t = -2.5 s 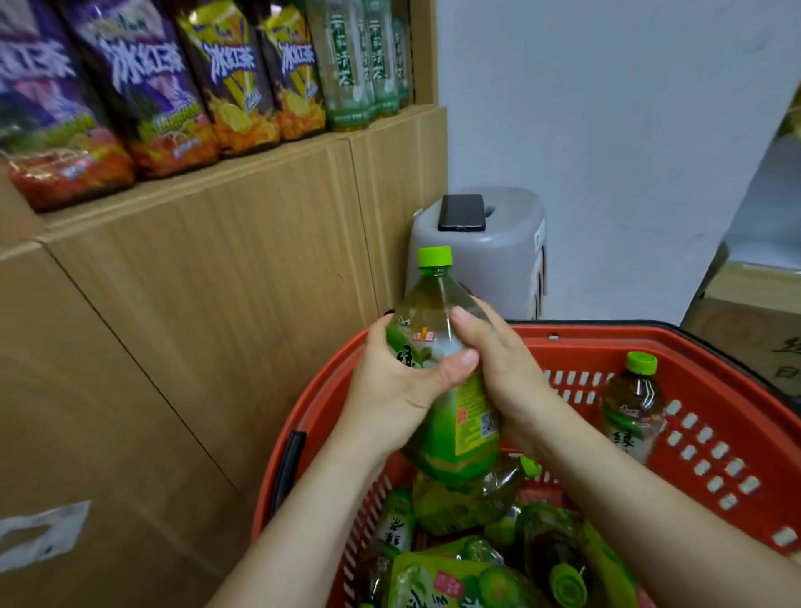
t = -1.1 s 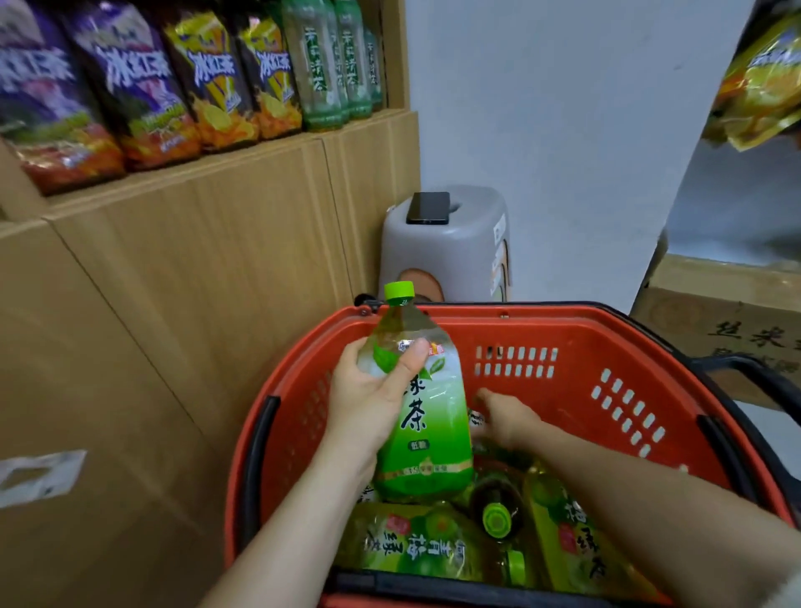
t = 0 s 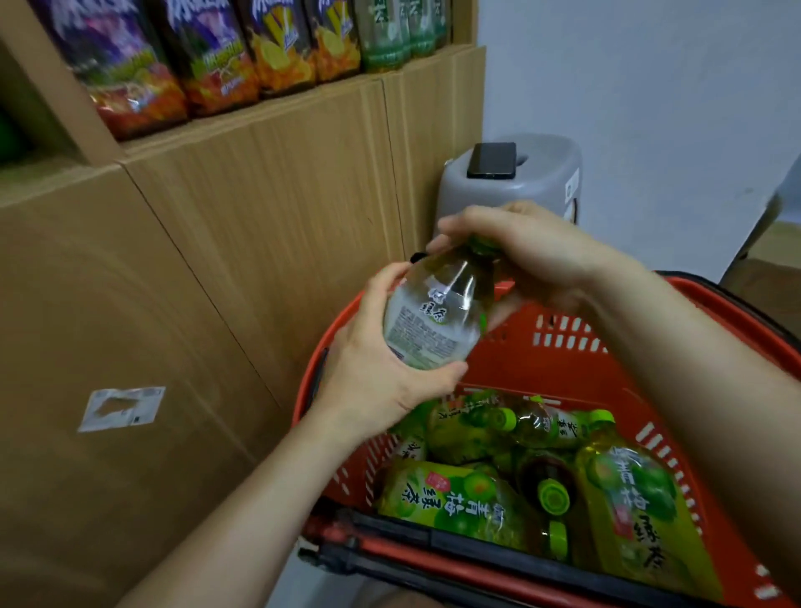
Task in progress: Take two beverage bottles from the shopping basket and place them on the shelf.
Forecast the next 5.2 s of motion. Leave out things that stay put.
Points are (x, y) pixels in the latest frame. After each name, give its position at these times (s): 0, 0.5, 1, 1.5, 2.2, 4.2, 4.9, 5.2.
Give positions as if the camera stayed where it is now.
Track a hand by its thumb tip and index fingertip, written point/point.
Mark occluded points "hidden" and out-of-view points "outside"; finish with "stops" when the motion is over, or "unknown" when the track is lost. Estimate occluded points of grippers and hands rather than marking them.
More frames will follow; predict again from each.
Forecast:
large green tea bottle: (436, 313) outside hidden hidden hidden hidden hidden hidden
large green plum tea bottle: (461, 504) (461, 504) (461, 504) (461, 504) (461, 504) (461, 504) (463, 493) (464, 476)
left hand: (468, 375)/(417, 262) outside unknown
right hand: (433, 232)/(426, 255) outside unknown

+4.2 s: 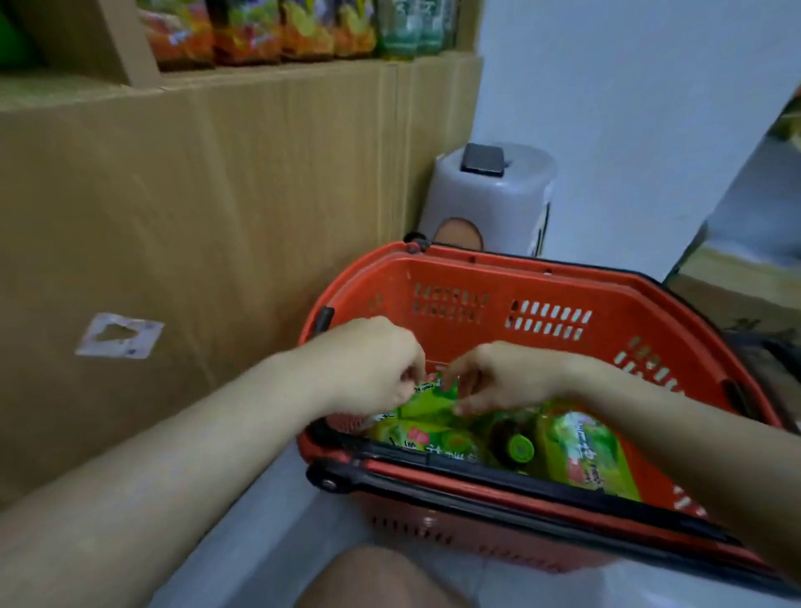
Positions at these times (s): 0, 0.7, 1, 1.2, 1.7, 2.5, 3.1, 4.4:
large green plum tea bottle: (425, 439) (443, 446) (445, 430) (443, 407) (439, 337) (424, 292) outside hidden
slim green tea bottle: (513, 443) (513, 443) (513, 443) (513, 443) (513, 443) (498, 398) outside outside
left hand: (411, 378)/(423, 377) (424, 467)/(445, 411) (416, 446)/(448, 384) (425, 433)/(458, 359) (469, 358)/(427, 311) (442, 281)/(420, 277) unknown
right hand: (453, 414)/(440, 393) (468, 459)/(447, 398) (456, 441)/(450, 383) (451, 419)/(449, 360) (536, 417)/(499, 372) (480, 365)/(488, 357) outside unknown

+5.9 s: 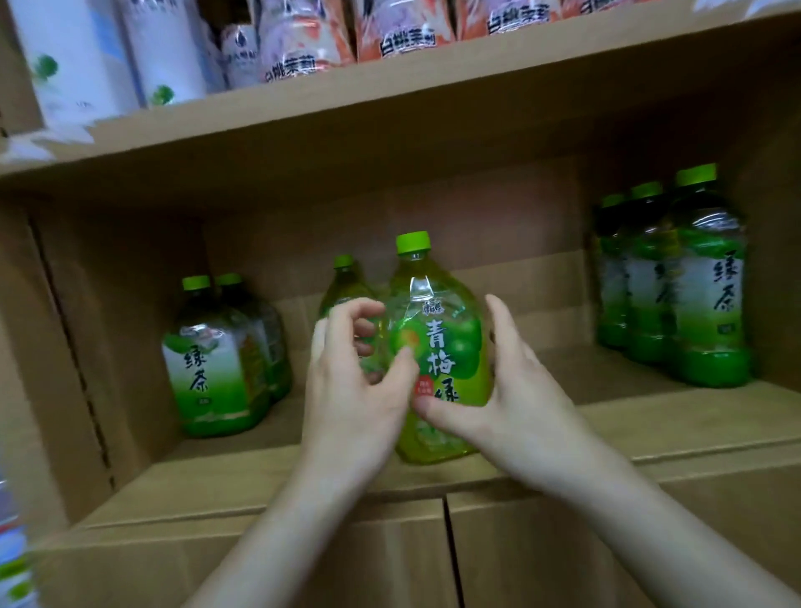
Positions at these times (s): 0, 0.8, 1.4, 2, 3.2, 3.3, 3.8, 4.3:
large green plum tea bottle: (436, 355) (482, 317) (486, 309) (477, 307) hidden hidden hidden hidden
left hand: (411, 348)/(399, 314) (483, 350)/(451, 302) (442, 338)/(432, 274) (423, 349)/(429, 282) unknown
right hand: (411, 407)/(485, 288) (446, 325)/(505, 254) (468, 322)/(514, 258) (479, 320)/(497, 269) unknown

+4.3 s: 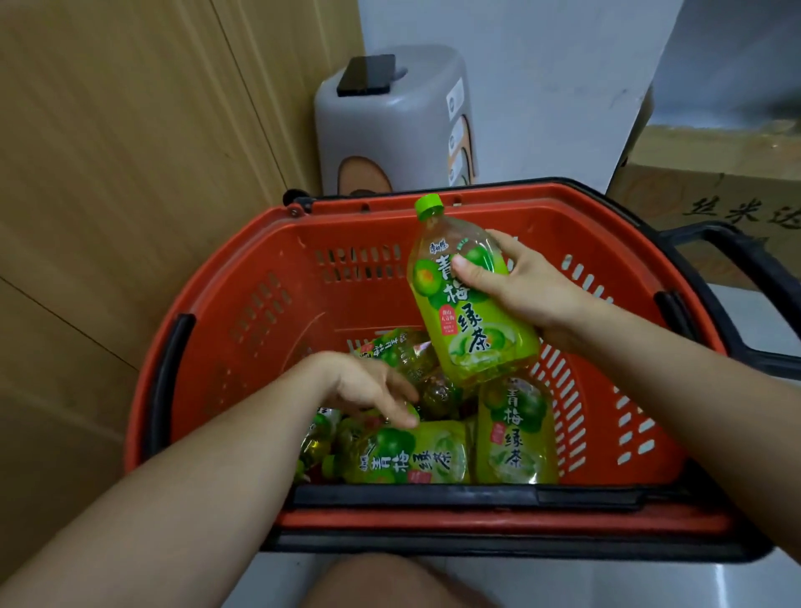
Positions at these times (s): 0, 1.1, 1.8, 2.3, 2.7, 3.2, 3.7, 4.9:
large green plum tea bottle: (403, 455) (361, 386) hidden hidden hidden hidden hidden hidden
left hand: (415, 428)/(417, 398) (335, 402)/(346, 346) unknown
right hand: (452, 265)/(455, 242) (434, 292)/(458, 238) unknown

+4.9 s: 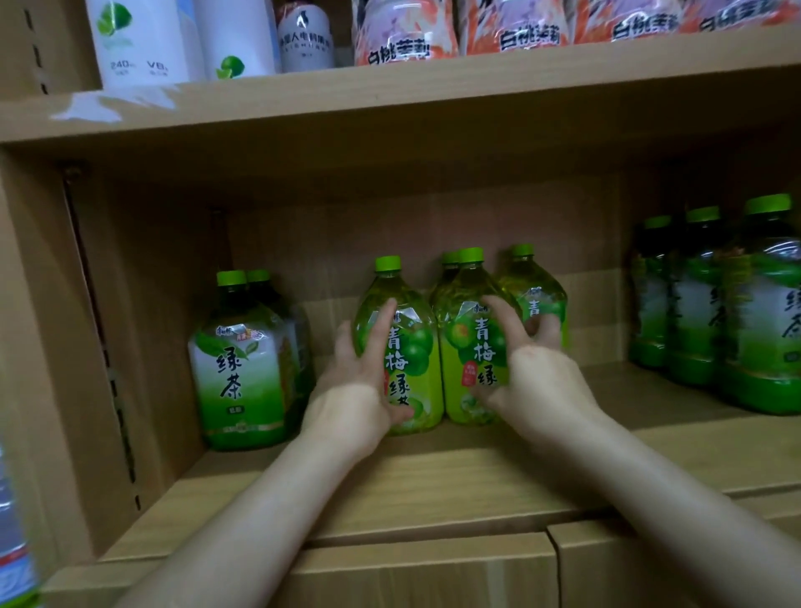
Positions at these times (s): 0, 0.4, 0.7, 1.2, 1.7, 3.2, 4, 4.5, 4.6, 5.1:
slim green tea bottle: hidden hidden hidden hidden hidden hidden hidden outside outside (758, 331)
left hand: (414, 412)/(395, 297) (415, 402)/(390, 297) (673, 503)/(721, 512) unknown
right hand: (481, 389)/(488, 292) (527, 382)/(507, 333) (799, 468)/(718, 436) unknown

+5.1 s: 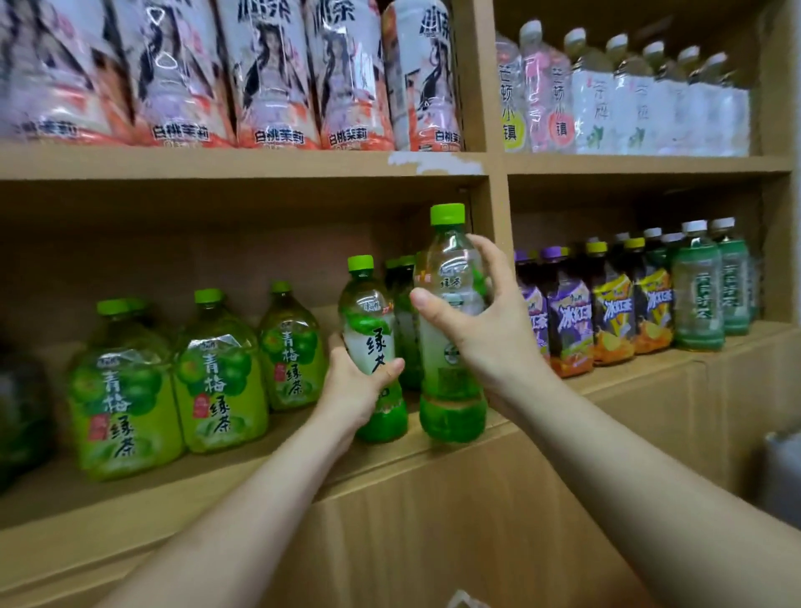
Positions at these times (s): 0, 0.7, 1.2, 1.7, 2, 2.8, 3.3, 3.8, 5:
slim green tea bottle: (372, 351) (359, 332) (365, 327) (360, 326) (350, 297) (350, 297) (350, 297) (350, 297) hidden
slim green tea bottle: (451, 326) (439, 345) (430, 345) (424, 340) (409, 342) (373, 330) (375, 331) (376, 330) hidden
left hand: (406, 361)/(361, 330) (376, 379)/(346, 357) (372, 385)/(376, 345) (367, 393)/(374, 349) (405, 351)/(387, 324) (386, 362)/(353, 327) (382, 372)/(364, 305) (381, 368)/(362, 305) outside
right hand: (410, 298)/(457, 240) (404, 385)/(451, 334) (400, 398)/(453, 311) (386, 384)/(436, 329) (384, 389)/(428, 334) (406, 392)/(418, 328) (417, 386)/(424, 322) (422, 382)/(423, 332) outside

